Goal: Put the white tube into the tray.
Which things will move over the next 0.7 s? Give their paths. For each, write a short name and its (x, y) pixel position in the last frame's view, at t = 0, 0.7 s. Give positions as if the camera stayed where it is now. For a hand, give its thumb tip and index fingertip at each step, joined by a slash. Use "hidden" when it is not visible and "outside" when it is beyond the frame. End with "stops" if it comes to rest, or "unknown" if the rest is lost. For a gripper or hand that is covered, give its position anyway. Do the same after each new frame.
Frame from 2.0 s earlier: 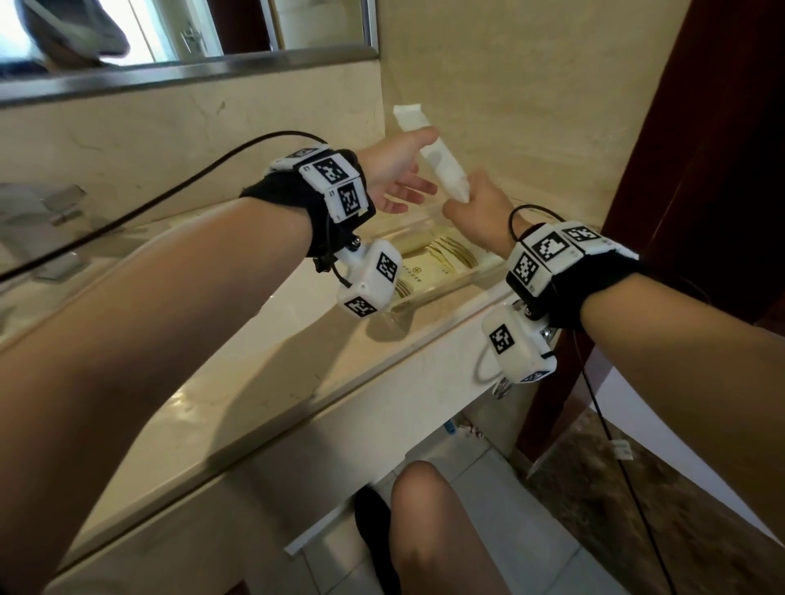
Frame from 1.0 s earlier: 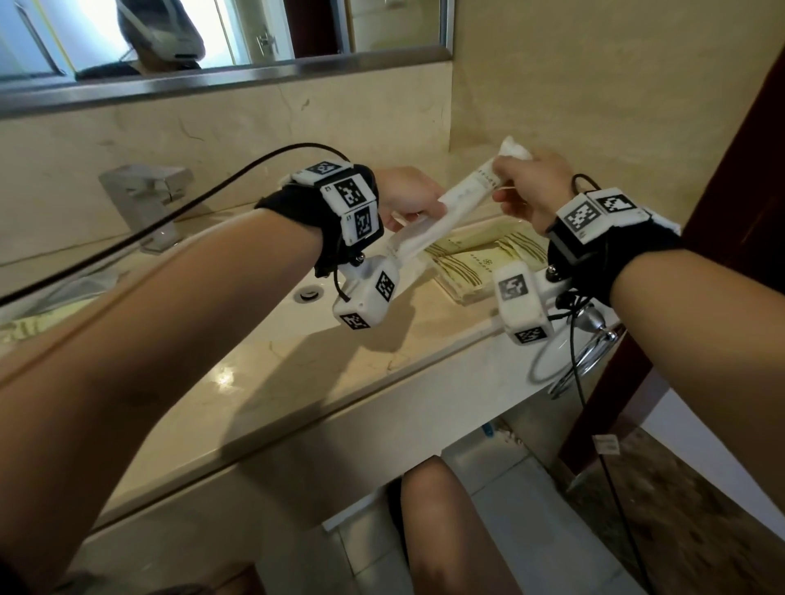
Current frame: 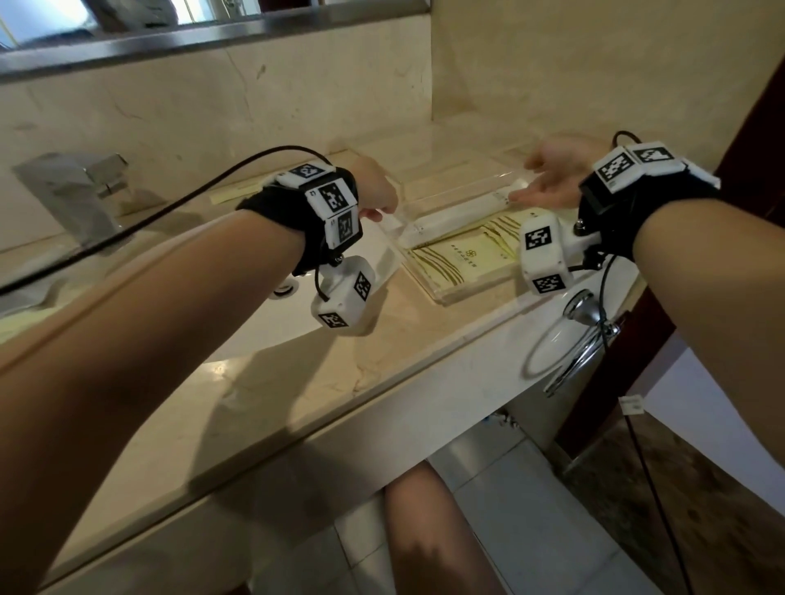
left hand: (390, 208)/(393, 209) (397, 163)/(396, 167)
right hand: (520, 166)/(521, 163) (477, 145)/(451, 152)

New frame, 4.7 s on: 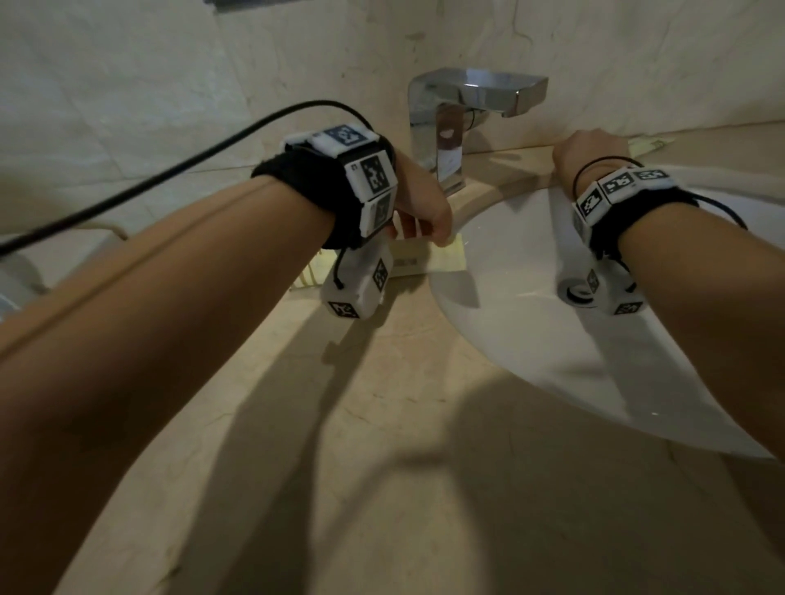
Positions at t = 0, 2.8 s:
long yellow packet with gold stripes: (638, 147) outside
left hand: (440, 244)/(441, 245) outside

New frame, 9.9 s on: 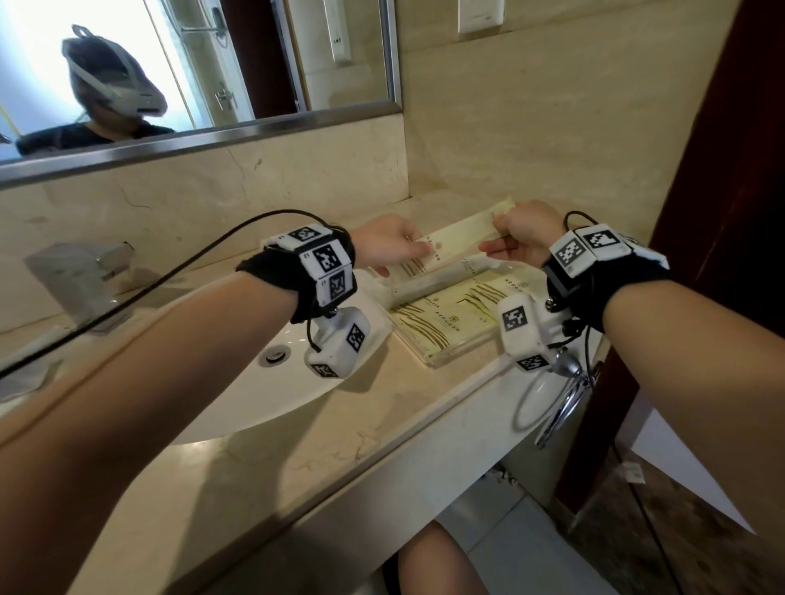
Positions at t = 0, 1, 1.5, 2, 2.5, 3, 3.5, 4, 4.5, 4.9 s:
white tube-shaped packet: (435, 280) (451, 254) (427, 190) (440, 186) (464, 224) (478, 256) (484, 255) (456, 264) (450, 266) (450, 266)
long yellow packet with gold stripes: (456, 238) (478, 209) (473, 247) (469, 282) stops
left hand: (431, 250)/(420, 254) (401, 250)/(398, 256) (372, 176)/(365, 175) (388, 174)/(380, 173) (418, 228)/(413, 222) (432, 267)/(443, 242) (446, 286)/(449, 260) (372, 264)/(405, 270) (377, 263)/(409, 264) (354, 234)/(378, 236)
right hand: (497, 226)/(492, 224) (535, 185)/(529, 187) unknown

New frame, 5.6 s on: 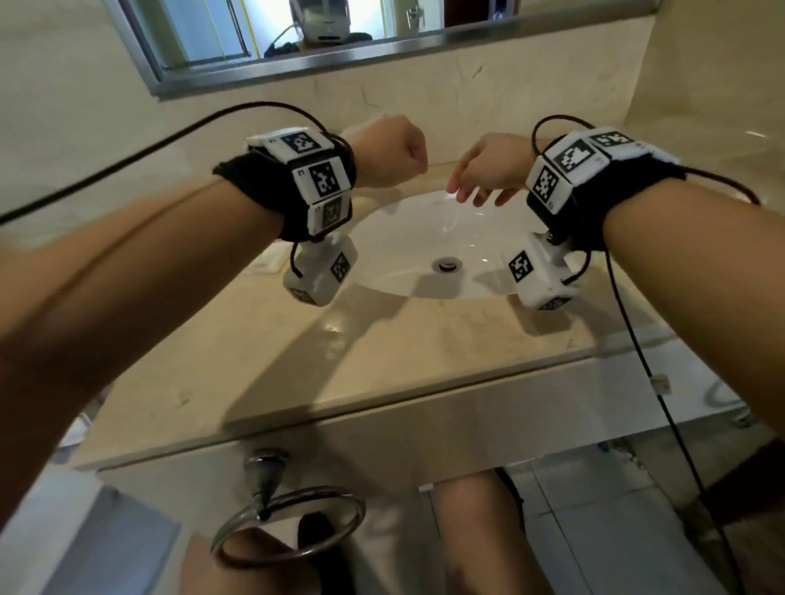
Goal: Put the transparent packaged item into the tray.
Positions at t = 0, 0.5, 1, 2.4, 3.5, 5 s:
long white toothbrush packet: (279, 217) (279, 217) (279, 217) (260, 206) (381, 131) (548, 134)
small transparent vanity kit packet: (270, 259) (270, 259) (270, 259) (264, 266) (393, 208) (593, 235)
transparent razor packet: hidden (267, 236) (267, 236) (233, 249) (373, 205) (640, 335)
left hand: (418, 159)/(423, 168) (279, 182)/(287, 185) (224, 226)/(225, 212) (194, 206)/(201, 202) (314, 86)/(324, 77) (494, 182)/(499, 184)
right hand: (455, 186)/(449, 194) (353, 204)/(357, 208) (303, 218)/(309, 216) (290, 265)/(274, 262) (422, 216)/(402, 207) (603, 267)/(615, 267)

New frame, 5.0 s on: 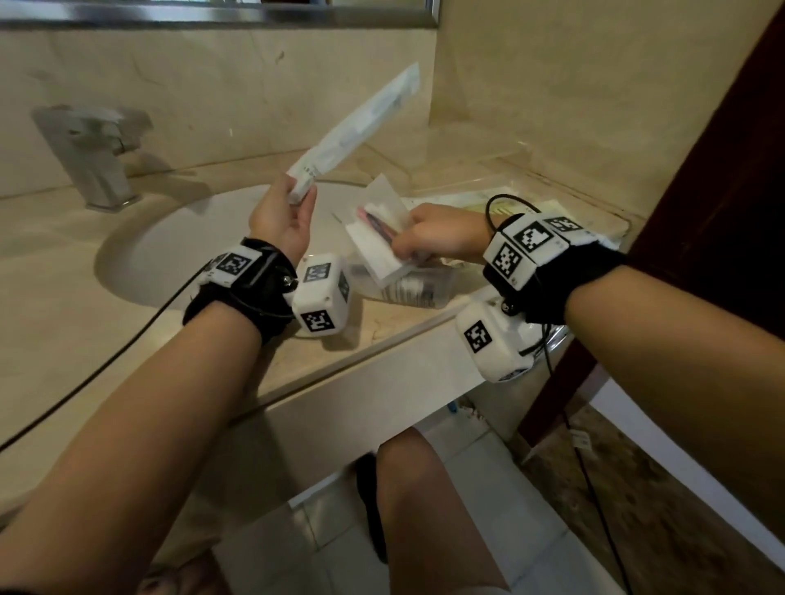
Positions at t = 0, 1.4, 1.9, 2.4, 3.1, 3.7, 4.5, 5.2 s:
long white toothbrush packet: (356, 129) (454, 124) (448, 147) (454, 154) (451, 161) (452, 164) (453, 159) (455, 154)
small transparent vanity kit packet: (380, 228) (505, 190) (589, 174) (569, 178) (556, 158) (546, 165) (560, 208) hidden
left hand: (296, 175)/(301, 177) (388, 167)/(392, 164) (381, 173)/(382, 170) (386, 176)/(387, 173) (384, 181)/(385, 179) (388, 170)/(393, 167) (390, 158)/(391, 150) (377, 159)/(394, 159)
right hand: (398, 257)/(405, 257) (526, 206)/(520, 205) (609, 192)/(611, 193) (593, 192)/(600, 194) (584, 180)/(577, 170) (583, 169)/(573, 161) (599, 207)/(588, 211) (509, 144)/(508, 146)

